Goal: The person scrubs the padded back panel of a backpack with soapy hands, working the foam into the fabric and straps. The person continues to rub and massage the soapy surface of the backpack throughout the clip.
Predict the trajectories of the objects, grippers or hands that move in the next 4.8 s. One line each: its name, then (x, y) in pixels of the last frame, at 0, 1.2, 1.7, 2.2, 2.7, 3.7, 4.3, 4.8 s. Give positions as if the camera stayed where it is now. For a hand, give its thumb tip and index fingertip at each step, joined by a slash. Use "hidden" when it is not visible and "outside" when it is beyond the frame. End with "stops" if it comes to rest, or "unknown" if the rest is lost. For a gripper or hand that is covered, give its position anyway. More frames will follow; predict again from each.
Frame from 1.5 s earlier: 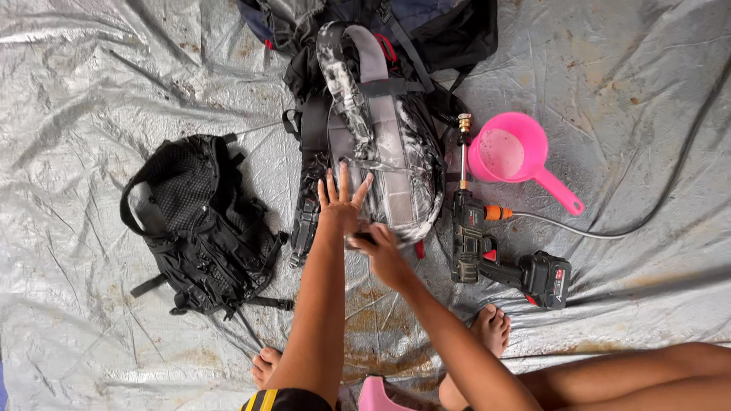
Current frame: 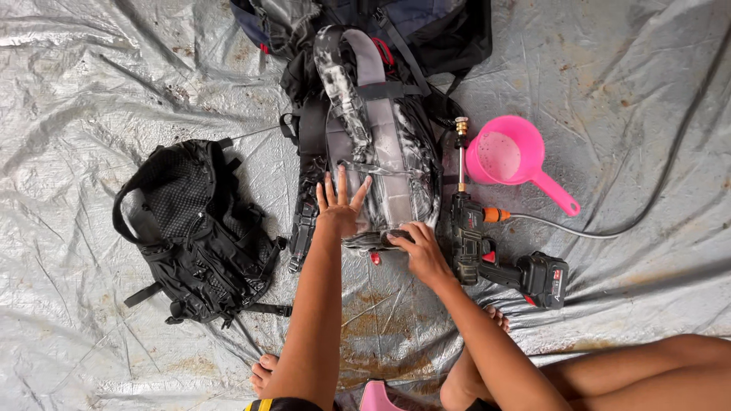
small black scrub brush: (396, 237) (365, 245) (366, 241) (419, 208) (426, 220) (428, 194) (417, 223) (421, 210)
right hand: (399, 245)/(392, 242) (364, 252)/(355, 250) (370, 247)/(356, 243) (412, 214)/(413, 198) (414, 221)/(421, 208) (417, 193)/(423, 182) (405, 221)/(412, 212) (407, 208)/(417, 199)

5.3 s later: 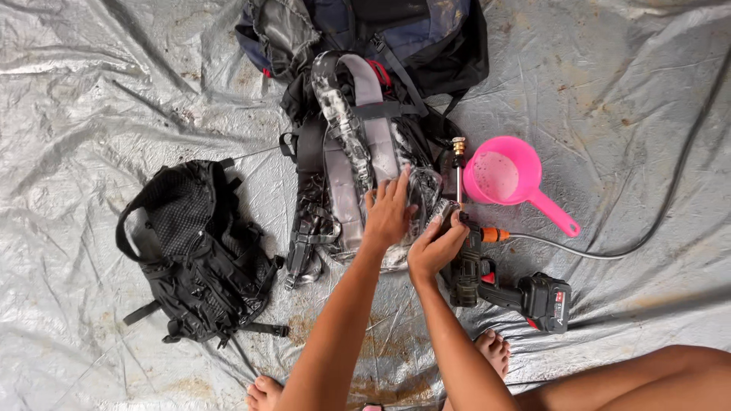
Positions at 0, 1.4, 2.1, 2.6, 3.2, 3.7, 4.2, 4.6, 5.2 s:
small black scrub brush: (443, 218) (415, 199) (416, 141) (416, 133) (420, 204) (419, 151) (416, 143) (419, 197) (417, 168)
left hand: (416, 207)/(406, 168) (392, 224)/(392, 195) (386, 257)/(396, 194) stops
right hand: (441, 217)/(451, 212) (405, 200)/(413, 182) (404, 153)/(409, 128) (405, 144)/(409, 120) (407, 218)/(416, 192) (409, 158)/(416, 137) (405, 150)/(411, 131) (410, 208)/(416, 186) (406, 177)/(414, 156)

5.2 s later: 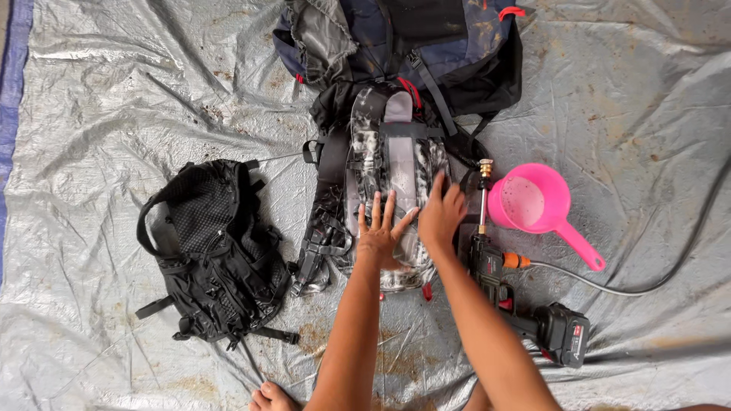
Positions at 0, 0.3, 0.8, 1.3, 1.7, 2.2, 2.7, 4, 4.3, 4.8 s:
small black scrub brush: (443, 186) (443, 211) (431, 175) (427, 201) (405, 242) (401, 209) (435, 179) (396, 187) (386, 221) (381, 169)
left hand: (404, 272)/(416, 208) (405, 271)/(416, 209) (407, 271)/(414, 209) (391, 257)/(371, 212) (369, 259)/(383, 215) (378, 258)/(376, 198) (378, 258)/(359, 194) (378, 257)/(368, 200) (376, 258)/(369, 200) (374, 262)/(366, 207)
right hand: (431, 194)/(441, 174) (433, 219)/(443, 197) (420, 184)/(424, 161) (421, 212)/(420, 187) (403, 251)/(399, 227) (396, 218)/(395, 196) (429, 196)/(424, 171) (389, 193)/(389, 179) (375, 226)/(378, 211) (370, 179)/(373, 164)

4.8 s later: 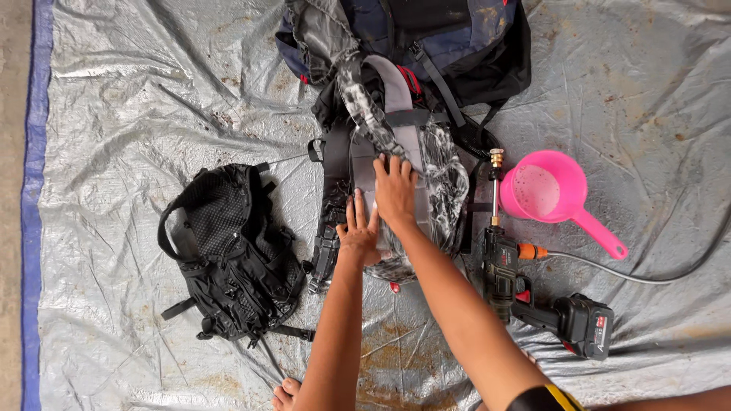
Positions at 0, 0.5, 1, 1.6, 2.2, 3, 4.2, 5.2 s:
small black scrub brush: (388, 164) (431, 185) (434, 226) (394, 236) (390, 225) (378, 223) (357, 144) (394, 200)
left hand: (387, 258)/(376, 203) (383, 253)/(380, 195) (388, 252)/(361, 190) (382, 254)/(360, 203) (360, 230)/(365, 206) (362, 232)/(365, 203) (366, 246)/(365, 207) (374, 249)/(364, 196)
right hand: (378, 175)/(380, 160) (424, 193)/(425, 178) (425, 233)/(431, 221) (389, 247)/(389, 233) (381, 238)/(380, 215) (375, 233)/(373, 215) (348, 161)/(347, 147) (385, 207)/(384, 193)

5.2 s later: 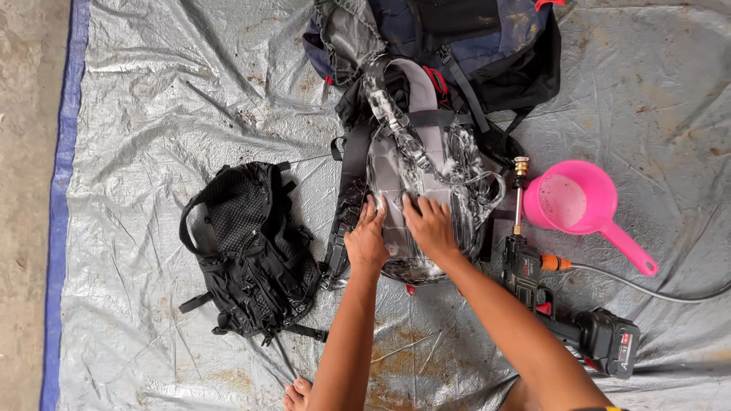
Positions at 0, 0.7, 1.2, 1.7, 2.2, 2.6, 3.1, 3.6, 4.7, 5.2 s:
soapy black and grey backpack: (420, 183) (421, 183) (422, 182) (421, 183) (421, 183) (423, 182) (421, 185) (420, 189) (423, 200) (424, 201)
small black scrub brush: (415, 204) (416, 233) (407, 172) (413, 195) (410, 220) (410, 179) (414, 239) (417, 221) (415, 186) (419, 229)
left hand: (392, 253)/(384, 199) (393, 252)/(385, 199) (391, 248)/(385, 197) (387, 239)/(384, 198) (380, 230)/(385, 197) (378, 230)/(387, 196) (378, 231)/(388, 197) (386, 257)/(385, 210) (387, 276)/(390, 210) (396, 278)/(392, 211)
right hand: (405, 211)/(405, 197) (405, 241)/(409, 225) (398, 180)/(403, 168) (407, 201)/(409, 190) (405, 226)/(409, 214) (403, 184)/(410, 173) (409, 250)/(412, 233) (406, 227)/(412, 213) (404, 197)/(411, 177) (411, 235)/(416, 221)

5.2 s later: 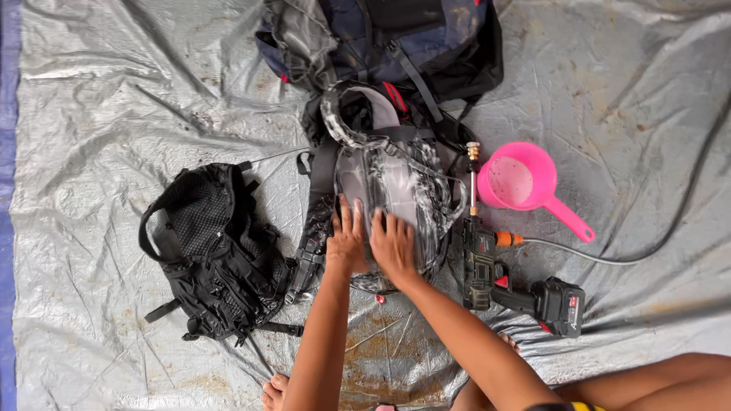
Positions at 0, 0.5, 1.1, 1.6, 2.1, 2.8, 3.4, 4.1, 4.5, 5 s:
small black scrub brush: (383, 219) (381, 223) (392, 164) (394, 156) (391, 200) (384, 134) (406, 130) hidden hidden hidden
left hand: (365, 269)/(357, 203) (364, 251)/(359, 200) (346, 239)/(358, 199) (348, 246)/(358, 199) (361, 250)/(357, 200) (350, 171)/(348, 174) (349, 157)/(352, 151) (367, 177)/(362, 131) (366, 215)/(353, 172) (361, 243)/(349, 177)
right hand: (375, 225)/(379, 211) (373, 234)/(375, 216) (386, 169)/(389, 156) (386, 162)/(392, 149) (380, 207)/(389, 192) (377, 144)/(379, 118) (402, 161)/(401, 122) (370, 233)/(383, 214) (369, 211)/(392, 183) (368, 217)/(388, 196)

